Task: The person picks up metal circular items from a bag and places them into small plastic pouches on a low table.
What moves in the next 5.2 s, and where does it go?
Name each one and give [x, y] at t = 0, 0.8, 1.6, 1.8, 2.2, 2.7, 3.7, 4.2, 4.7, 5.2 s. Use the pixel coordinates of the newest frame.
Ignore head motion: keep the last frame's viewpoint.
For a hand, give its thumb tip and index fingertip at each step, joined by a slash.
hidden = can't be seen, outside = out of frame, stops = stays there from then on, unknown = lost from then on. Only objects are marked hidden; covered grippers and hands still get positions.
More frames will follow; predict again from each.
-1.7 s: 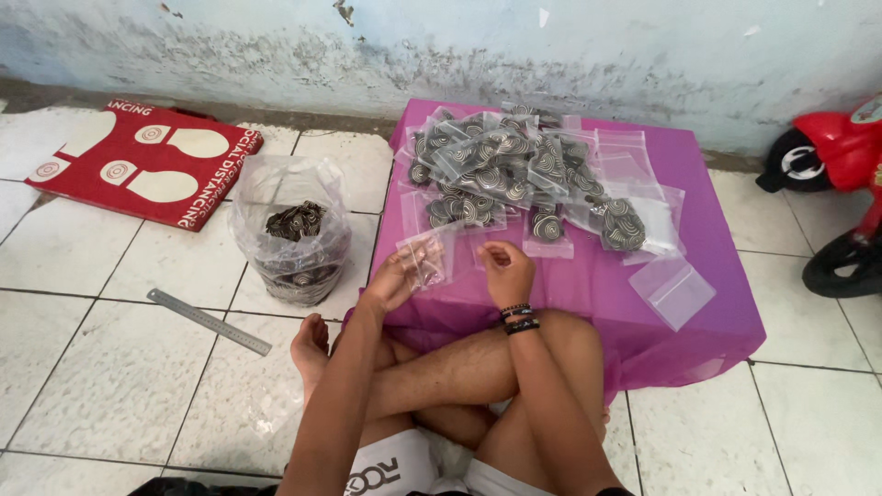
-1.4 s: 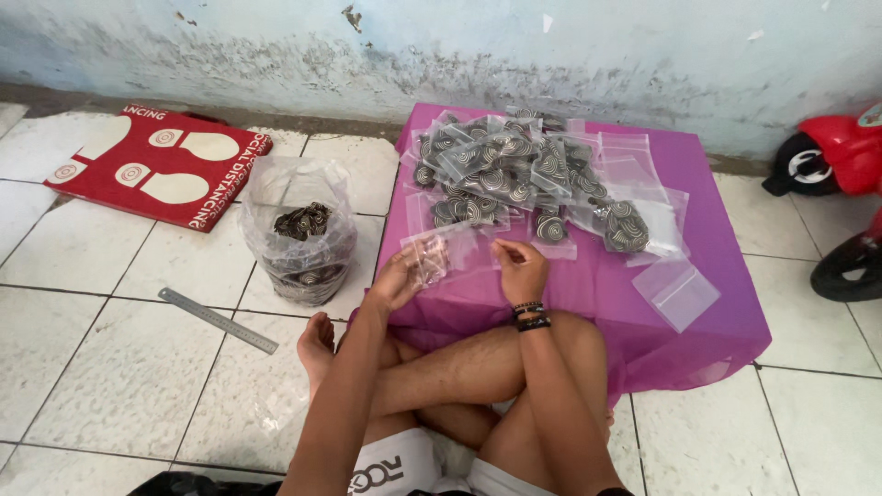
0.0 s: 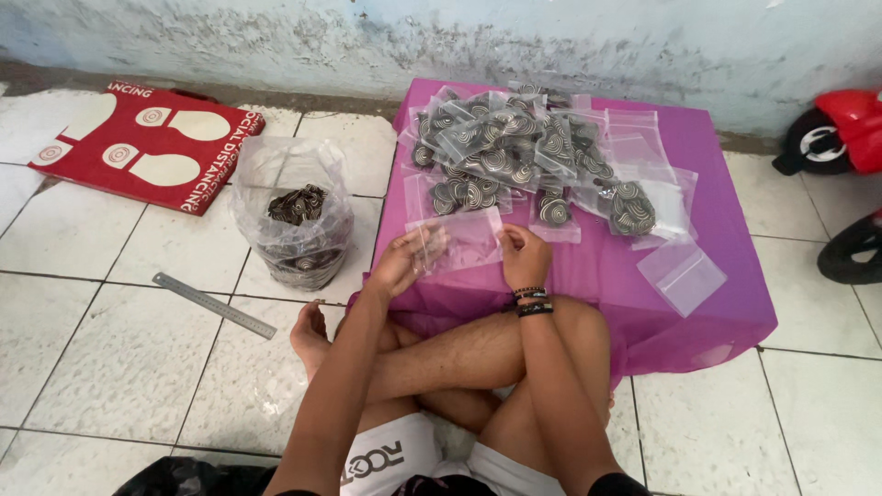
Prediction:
small clear zip pouch: [456, 241] [455, 246] [462, 242] [456, 241] [447, 248] [444, 250] [467, 233] [475, 239] [480, 232] [475, 247]
left hand: [429, 234]/[436, 225] [433, 234]/[438, 223] [434, 234]/[440, 224] [432, 233]/[440, 225] [432, 235]/[440, 227] [433, 237]/[438, 230] [436, 235]/[443, 229] [458, 249]/[459, 234] [461, 249]/[463, 245] [464, 252]/[470, 242]
right hand: [498, 235]/[501, 228] [492, 244]/[497, 241] [503, 239]/[505, 233] [497, 242]/[499, 236] [483, 256]/[486, 251] [475, 260]/[478, 256] [516, 227]/[512, 229] [527, 225]/[522, 227] [535, 220]/[530, 221] [479, 280]/[464, 210]

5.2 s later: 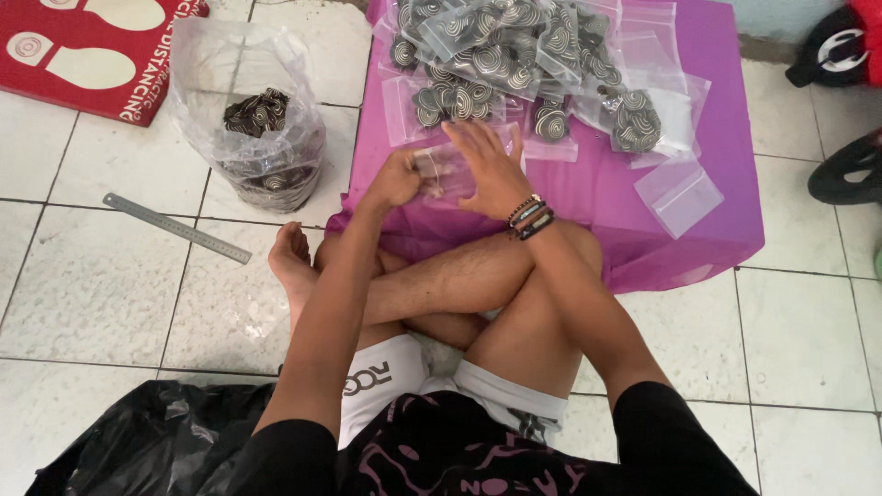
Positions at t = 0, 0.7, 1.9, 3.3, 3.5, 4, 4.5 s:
small clear zip pouch: [458, 165] [443, 163] [440, 167] [438, 167] stops
left hand: [446, 172]/[452, 161] [431, 148]/[429, 139] [274, 110]/[262, 88] [267, 121]/[266, 128] [268, 124]/[266, 130] [277, 131]/[271, 134] [273, 131]/[270, 137]
right hand: [461, 203]/[446, 122] [440, 198]/[441, 122] [411, 181]/[431, 133] [408, 180]/[426, 125] stops

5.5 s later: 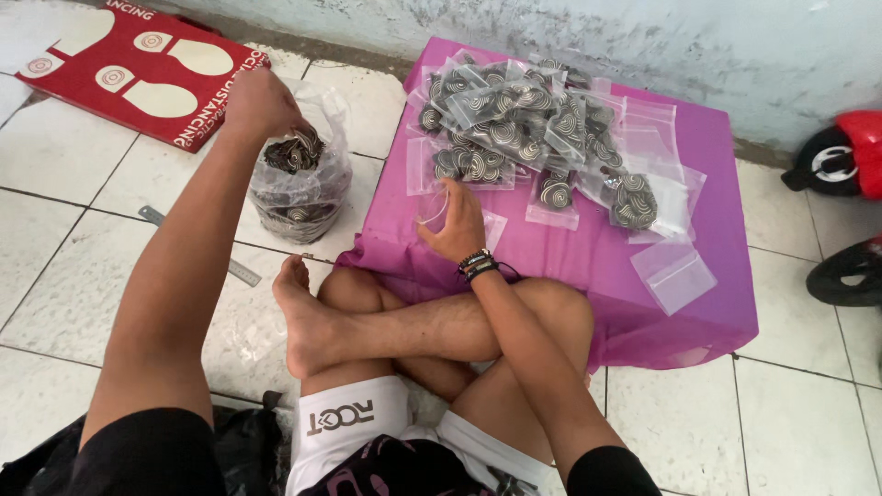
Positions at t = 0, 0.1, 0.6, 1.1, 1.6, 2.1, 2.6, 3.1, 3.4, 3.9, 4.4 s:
dark spiral-patterned disc: [307, 135] [320, 127] [422, 191] [439, 207] hidden hidden hidden hidden hidden hidden hidden
left hand: [313, 126]/[298, 117] [325, 114]/[311, 109] [427, 178]/[419, 177] [438, 198]/[440, 177] [393, 132]/[392, 127] [313, 172]/[306, 159] [311, 177]/[309, 165] [305, 163]/[301, 162] [305, 162]/[303, 161] [313, 175]/[307, 171] [319, 174]/[310, 170]

